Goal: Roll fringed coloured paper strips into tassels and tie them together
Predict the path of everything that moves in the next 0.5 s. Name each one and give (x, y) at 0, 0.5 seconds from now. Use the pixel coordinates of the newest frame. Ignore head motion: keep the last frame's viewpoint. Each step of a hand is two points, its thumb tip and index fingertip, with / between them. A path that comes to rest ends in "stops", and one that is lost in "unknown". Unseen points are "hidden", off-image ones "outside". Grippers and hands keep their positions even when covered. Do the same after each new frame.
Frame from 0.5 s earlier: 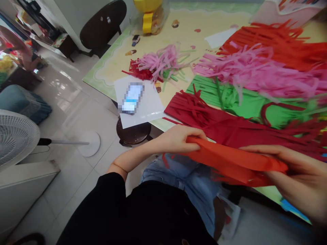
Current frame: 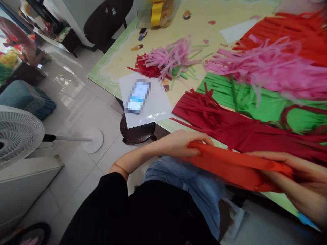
orange fringed paper sheet: (235, 168) (242, 183)
left hand: (196, 152)/(212, 149) (132, 107)/(131, 102)

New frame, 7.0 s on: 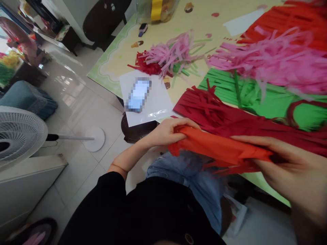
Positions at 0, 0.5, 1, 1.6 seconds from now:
orange fringed paper sheet: (220, 149) (222, 157) (222, 157) (225, 160)
left hand: (181, 137)/(201, 133) (144, 104)/(140, 100) (147, 104)/(141, 96) (144, 89)/(136, 81)
right hand: (248, 155)/(228, 141) (252, 166)/(231, 153) (250, 167)/(232, 153) (251, 167)/(236, 155)

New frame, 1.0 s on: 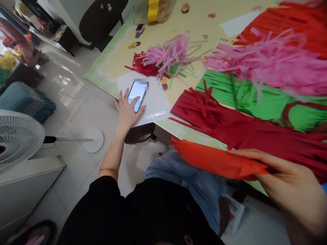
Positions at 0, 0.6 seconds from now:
left hand: (145, 106)/(139, 99) (141, 92)/(133, 84)

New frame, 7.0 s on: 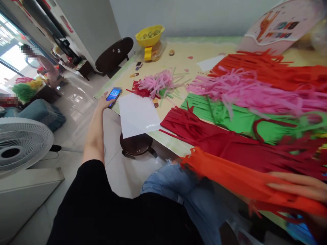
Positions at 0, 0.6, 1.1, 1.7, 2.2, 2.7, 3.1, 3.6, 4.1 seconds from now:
orange fringed paper sheet: hidden hidden (264, 145) (319, 138) (317, 142) (321, 149) (314, 143) outside (312, 154)
left hand: (115, 102)/(108, 93) (111, 96)/(102, 91) (233, 141)/(260, 115) (283, 121)/(273, 115) (255, 120)/(267, 117) (289, 136)/(262, 127) (298, 129)/(270, 123) (312, 125)/(264, 121) (273, 135)/(260, 132)

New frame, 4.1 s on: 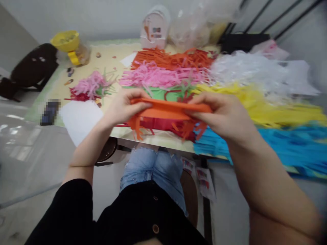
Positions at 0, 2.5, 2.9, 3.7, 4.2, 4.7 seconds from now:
orange fringed paper sheet: (168, 110) (144, 106) (160, 94) (173, 95) (171, 94) (167, 101)
left hand: (151, 106)/(148, 107) (127, 107)/(133, 107) (141, 98)/(144, 97) (161, 95)/(154, 96) (153, 96)/(151, 99) (160, 102)/(146, 106)

